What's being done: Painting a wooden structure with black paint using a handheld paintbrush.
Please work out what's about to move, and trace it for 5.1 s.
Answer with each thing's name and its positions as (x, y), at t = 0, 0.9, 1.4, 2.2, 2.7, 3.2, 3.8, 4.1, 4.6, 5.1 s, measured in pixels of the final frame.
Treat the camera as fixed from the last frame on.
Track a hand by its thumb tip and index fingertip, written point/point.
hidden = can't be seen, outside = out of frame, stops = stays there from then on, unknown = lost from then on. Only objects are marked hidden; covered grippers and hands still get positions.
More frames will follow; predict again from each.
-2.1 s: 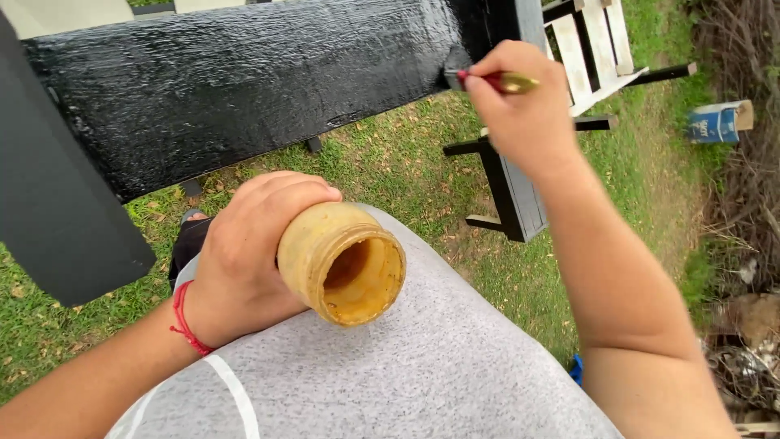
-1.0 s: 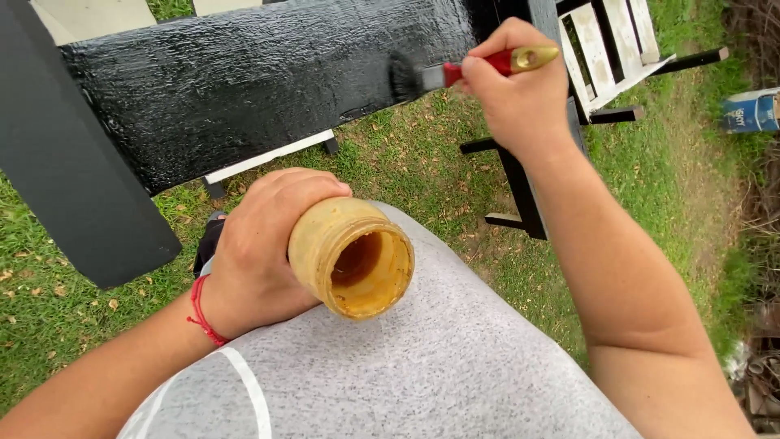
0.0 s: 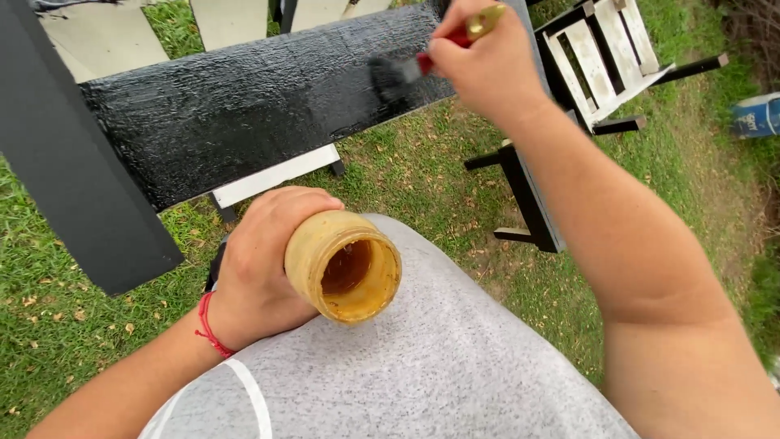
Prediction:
yellow-stained glass jar: (342, 265) (335, 270) (342, 265) (346, 260) (296, 303) (277, 321) (290, 317) (294, 321) (294, 323) (314, 305)
red-handled paintbrush: (435, 57) (444, 70) (387, 64) (499, 52) (259, 122) (265, 86) (160, 52) (142, 28) (338, 10) outside
left hand: (358, 262)/(334, 208) (354, 267)/(324, 214) (355, 259)/(331, 208) (358, 260)/(334, 204) (310, 286)/(271, 241) (291, 306)/(249, 260) (302, 304)/(261, 261) (309, 308)/(266, 263) (316, 310)/(282, 260) (333, 289)/(307, 245)
right hand: (432, 46)/(431, 49) (433, 75)/(433, 83) (377, 64)/(384, 67) (489, 55)/(491, 60) (232, 117)/(243, 124) (242, 78)/(254, 76) (187, 25)/(183, 32) (165, 24)/(171, 47) unknown

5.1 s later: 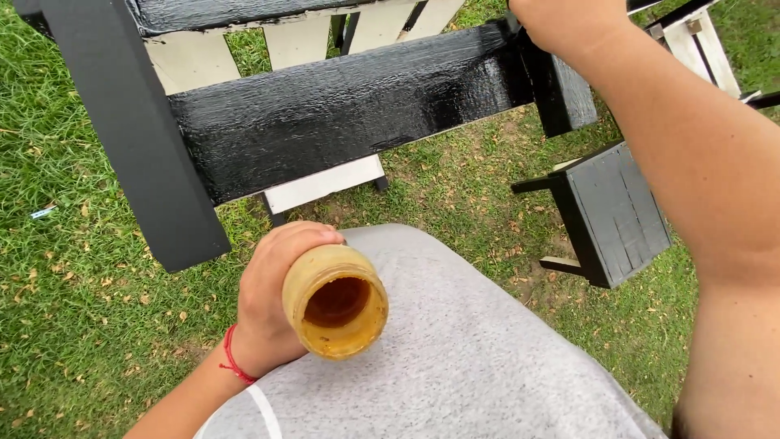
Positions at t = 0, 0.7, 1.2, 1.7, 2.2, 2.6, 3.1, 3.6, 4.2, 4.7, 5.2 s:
yellow-stained glass jar: (335, 300) (352, 289) (358, 281) (324, 295) (326, 301) (320, 303) (309, 308) (312, 308) (297, 310) (315, 298) (341, 297)
red-handled paintbrush: (514, 24) (340, 40) (494, 27) (273, 38) (291, 42) (390, 23) (229, 86) (259, 100) (413, 52) (435, 68) (549, 57)
left hand: (355, 288)/(334, 243) (374, 284)/(348, 232) (378, 277)/(353, 226) (344, 283)/(312, 237) (348, 290)/(312, 245) (342, 298)/(308, 250) (329, 295)/(288, 254) (331, 295)/(292, 253) (320, 304)/(290, 253) (336, 294)/(312, 239) (361, 289)/(341, 237)
right hand: (519, 19)/(527, 27) (360, 12)/(366, 28) (513, 5)/(530, 22) (289, 19)/(301, 32) (284, 45)/(279, 60) (386, 18)/(405, 19) (225, 70)/(232, 75) (252, 94)/(265, 96) (408, 54)/(402, 49) (437, 60)/(436, 59) (541, 59)/(540, 69)

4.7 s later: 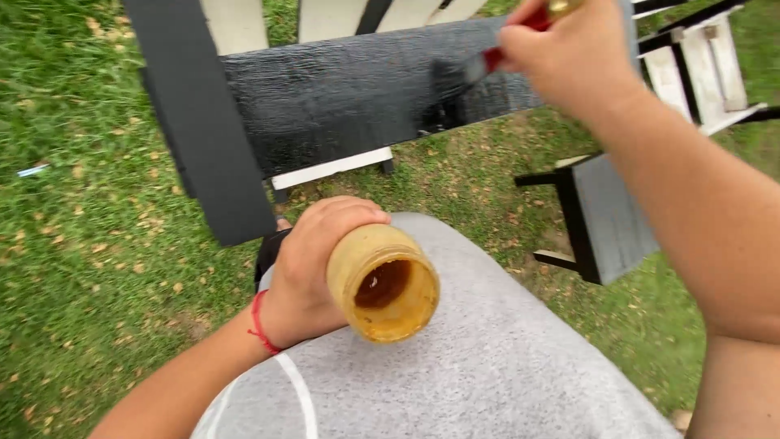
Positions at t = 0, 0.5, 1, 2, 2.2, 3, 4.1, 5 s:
yellow-stained glass jar: (383, 282) (406, 282) (390, 286) (343, 311) (331, 323) (446, 296) outside outside
red-handled paintbrush: (502, 51) (613, 50) (581, 80) (335, 131) (345, 96) (600, 121) (348, 210) (358, 243)
left hand: (402, 279)/(383, 221) (424, 275)/(410, 220) (407, 277)/(391, 223) (354, 300)/(326, 246) (345, 314)/(312, 258) (455, 292)/(436, 238) outside/(399, 415) outside
right hand: (505, 42)/(505, 41) (603, 51)/(601, 62) (567, 75)/(572, 80) (309, 120)/(325, 128) (326, 84)/(345, 84) (611, 116)/(616, 118) (387, 211)/(367, 206) (404, 240)/(365, 235)

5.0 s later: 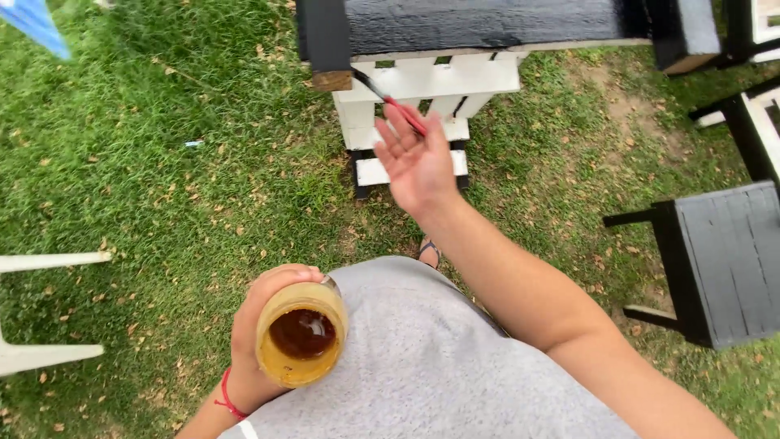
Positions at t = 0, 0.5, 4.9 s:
yellow-stained glass jar: (301, 332) (368, 249) (445, 245)
red-handled paintbrush: (400, 109) (534, 159) (386, 206)
left hand: (335, 335)/(308, 281) (416, 260)/(386, 199) unknown
right hand: (438, 111)/(406, 104) (545, 178)/(536, 165) (421, 196)/(415, 200)

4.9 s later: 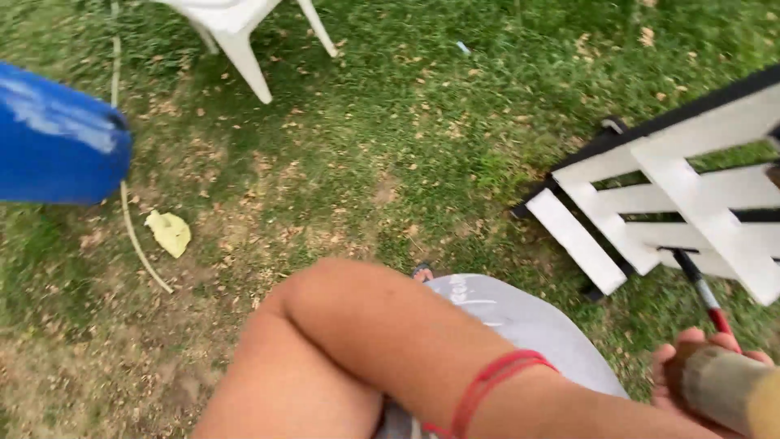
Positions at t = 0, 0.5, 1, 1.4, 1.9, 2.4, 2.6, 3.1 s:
yellow-stained glass jar: (731, 390) (724, 385) (714, 379) (720, 374) (721, 353) (633, 279) (631, 294) (632, 295)
red-handled paintbrush: (712, 307) (702, 306) (691, 305) (733, 281) outside outside outside outside

